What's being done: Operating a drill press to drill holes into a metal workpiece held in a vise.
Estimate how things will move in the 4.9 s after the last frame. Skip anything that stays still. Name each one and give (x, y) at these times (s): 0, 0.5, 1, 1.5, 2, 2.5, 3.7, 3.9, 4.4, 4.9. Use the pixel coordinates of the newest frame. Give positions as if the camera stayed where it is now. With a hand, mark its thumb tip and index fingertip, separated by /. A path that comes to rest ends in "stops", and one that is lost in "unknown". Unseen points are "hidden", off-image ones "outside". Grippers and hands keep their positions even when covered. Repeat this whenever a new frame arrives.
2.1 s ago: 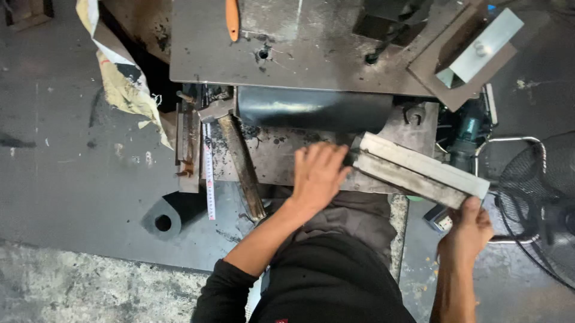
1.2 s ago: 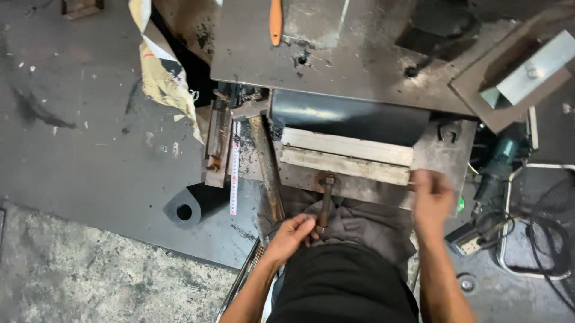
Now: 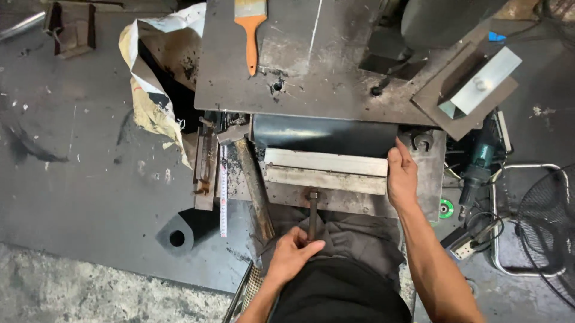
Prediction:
long rusty clamping bolt: (313, 218) (314, 217) (317, 217) (310, 214) (313, 210) (314, 205) (312, 204) (309, 209) (298, 209) (307, 207)
large dark steel wrench: (422, 139) (422, 139) (422, 139) (437, 133) (480, 188) (416, 259) (345, 238) (397, 243) (274, 262) (336, 240)
left hand: (319, 243)/(314, 248) (310, 238)/(321, 241) (322, 240)/(307, 240) (321, 228)/(309, 245) (318, 227)/(315, 239) (318, 225)/(313, 237) (286, 228)/(308, 218) (280, 226)/(306, 219) (276, 226)/(309, 222) (272, 224)/(311, 218)
right hand: (393, 150)/(391, 137) (398, 153)/(396, 138) (408, 152)/(409, 139) (421, 134)/(450, 126) (488, 214)/(496, 216) (471, 249)/(463, 235) (382, 245)/(375, 238) (453, 251)/(428, 252) (248, 267)/(247, 261) (370, 258)/(360, 261)

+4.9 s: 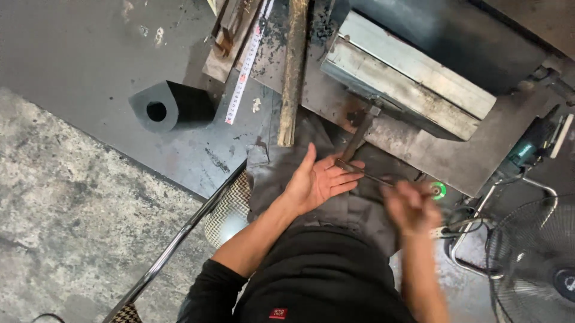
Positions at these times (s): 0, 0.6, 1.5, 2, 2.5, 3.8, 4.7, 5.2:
long rusty clamping bolt: (358, 137) (360, 135) (375, 126) (366, 138) (352, 141) (359, 137) (363, 145) (339, 150)
large dark steel wrench: (385, 182) (450, 195) (309, 123) (266, 138) (387, 192) (392, 188) (507, 141) (484, 129)
left hand: (308, 143)/(351, 154) (336, 151)/(361, 170) (359, 163)/(357, 142) (327, 159)/(346, 156) (329, 148)/(358, 157) (299, 137)/(347, 147) (370, 159)/(375, 174) (352, 164)/(347, 176)
right hand: (425, 211)/(409, 212) (514, 209)/(478, 202) (272, 110)/(280, 117) (232, 134)/(247, 133) (430, 225)/(426, 212) (397, 225)/(391, 214) (558, 133)/(538, 132) outside

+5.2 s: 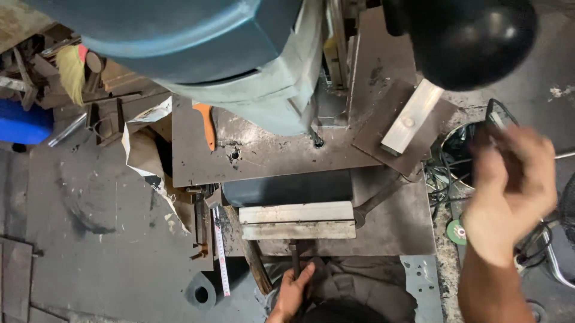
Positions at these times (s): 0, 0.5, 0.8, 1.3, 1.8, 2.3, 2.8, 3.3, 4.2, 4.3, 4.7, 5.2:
drill press feed handle with black grips: hidden (405, 49) (405, 60) (406, 83) (396, 93) (379, 92) (410, 87) (403, 79) (411, 76) (419, 75) (422, 70) (420, 69)
right hand: (487, 151)/(493, 141) (387, 58)/(395, 44) (385, 87)/(391, 74) (399, 31)/(385, 19) (382, 20)/(369, 18) (327, 30)/outside (327, 27)/(328, 7) (337, 20)/(338, 5) outside outside (376, 11)/(375, 13) outside

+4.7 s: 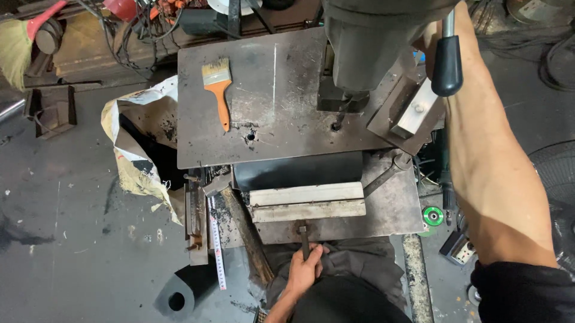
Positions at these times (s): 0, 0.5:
right hand: (416, 7)/(410, 10) outside

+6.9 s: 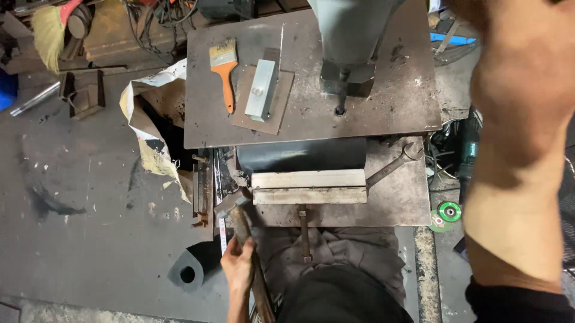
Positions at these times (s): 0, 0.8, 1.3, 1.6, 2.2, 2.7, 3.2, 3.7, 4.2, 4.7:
hammer with wooden handle: (247, 251) (251, 210) (250, 202) stops
left hand: (250, 241)/(242, 234) (256, 204)/(237, 199) (291, 154)/(286, 142) (313, 123)/(310, 111) stops
right hand: outside (431, 15)/(427, 7) (429, 14)/(422, 16) (428, 14)/(422, 7) (427, 13)/(423, 2) (426, 14)/(422, 5) (426, 14)/(423, 6) (426, 13)/(423, 3) (426, 13)/(419, 13) (425, 14)/(420, 8)

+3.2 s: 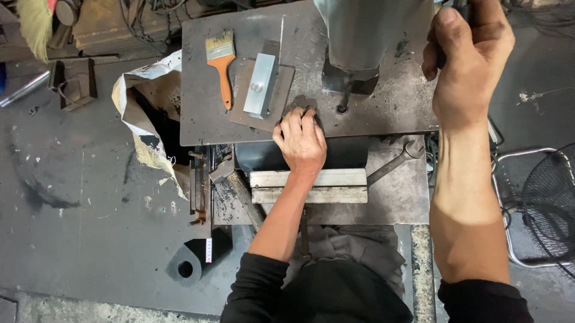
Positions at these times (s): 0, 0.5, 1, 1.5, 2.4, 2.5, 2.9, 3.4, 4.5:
right hand: (447, 10)/(443, 1) (447, 10)/outside (447, 10)/(439, 8) (446, 11)/(440, 3) (445, 11)/(438, 13) (446, 10)/(439, 13) (446, 10)/(440, 13) (445, 9)/(438, 10) (446, 11)/(441, 6)

